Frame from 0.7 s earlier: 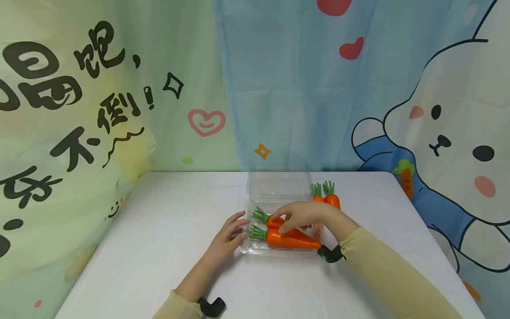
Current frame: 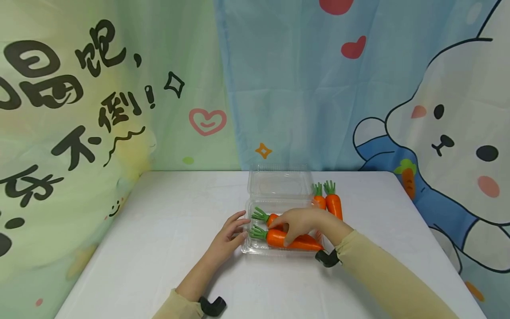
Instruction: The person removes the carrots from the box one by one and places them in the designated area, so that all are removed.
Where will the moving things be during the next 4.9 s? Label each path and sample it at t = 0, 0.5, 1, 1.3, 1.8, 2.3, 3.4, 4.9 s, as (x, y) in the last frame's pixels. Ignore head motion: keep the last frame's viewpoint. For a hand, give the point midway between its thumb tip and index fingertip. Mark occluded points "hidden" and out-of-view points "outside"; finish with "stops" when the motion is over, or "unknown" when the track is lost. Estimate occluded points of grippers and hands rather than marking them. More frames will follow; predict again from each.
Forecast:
orange toy carrot with green top: (288, 240) (290, 239) (297, 229) (312, 216) (342, 209) (352, 213) (352, 215) (358, 215)
right hand: (282, 235) (284, 233) (292, 220) (306, 207) (341, 196) (352, 199) (354, 199) (286, 206)

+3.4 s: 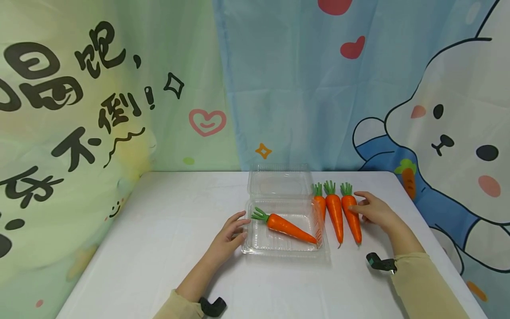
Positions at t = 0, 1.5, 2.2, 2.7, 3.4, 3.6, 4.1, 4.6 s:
orange toy carrot with green top: (288, 228) (288, 228) (285, 228) (287, 229) (285, 224) (287, 219) (298, 202) (334, 197)
right hand: (354, 199) (286, 206) (278, 218) (279, 221) (280, 214) (281, 207) (296, 187) (335, 180)

